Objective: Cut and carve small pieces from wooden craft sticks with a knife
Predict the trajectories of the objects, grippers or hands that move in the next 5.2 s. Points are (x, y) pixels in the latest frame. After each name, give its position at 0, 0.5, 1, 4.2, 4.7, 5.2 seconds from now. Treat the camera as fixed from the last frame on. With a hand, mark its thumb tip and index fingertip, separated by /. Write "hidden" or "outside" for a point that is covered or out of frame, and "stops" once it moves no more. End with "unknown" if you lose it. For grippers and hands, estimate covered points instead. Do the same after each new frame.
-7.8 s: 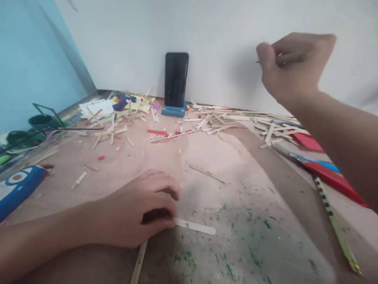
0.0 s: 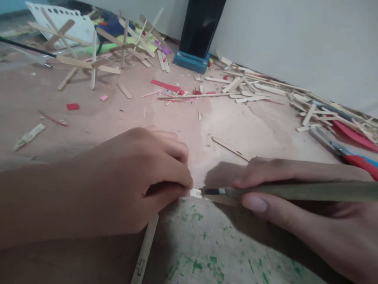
olive green craft knife: (296, 190) (285, 196) (289, 204) hidden (312, 218) (335, 226)
left hand: (185, 177)/(177, 204) (187, 175)/(175, 203) (188, 171)/(181, 200) (188, 193)/(166, 214) (205, 202)/(167, 217) (184, 190)/(174, 209)

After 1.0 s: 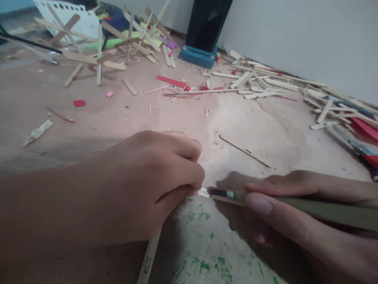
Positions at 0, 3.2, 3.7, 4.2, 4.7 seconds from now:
olive green craft knife: (304, 207) hidden (335, 225) (362, 235) (336, 221)
left hand: (195, 170)/(187, 199) (195, 193)/(171, 213) (213, 203)/(173, 216) (191, 190)/(179, 208) (188, 186)/(184, 206)

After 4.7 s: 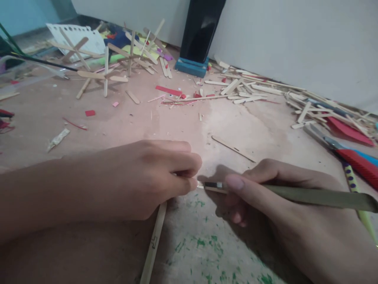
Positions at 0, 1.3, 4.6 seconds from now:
olive green craft knife: (289, 195) (272, 180) (265, 209)
left hand: (185, 179)/(184, 196) (174, 178)/(172, 196) (169, 175)/(176, 199)
right hand: (222, 174)/(233, 200) (258, 178)/(255, 184) (243, 207)/(219, 197)

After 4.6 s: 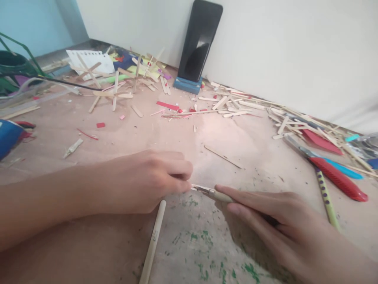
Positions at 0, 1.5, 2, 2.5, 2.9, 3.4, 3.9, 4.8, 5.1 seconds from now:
olive green craft knife: (245, 205) hidden hidden hidden (221, 184) (227, 188) (231, 192) (227, 198) (225, 198)
notched wooden craft stick: (195, 188) (196, 196) (194, 196) (196, 196) (192, 199) (203, 198) (203, 204) (209, 210) (210, 205)
left hand: (168, 178)/(173, 200) (179, 179)/(178, 199) (182, 180)/(177, 199) (182, 179)/(185, 197) (167, 169)/(185, 191) (208, 224)/(190, 183) (210, 228)/(197, 191) (214, 230)/(195, 201) (215, 236)/(190, 207)

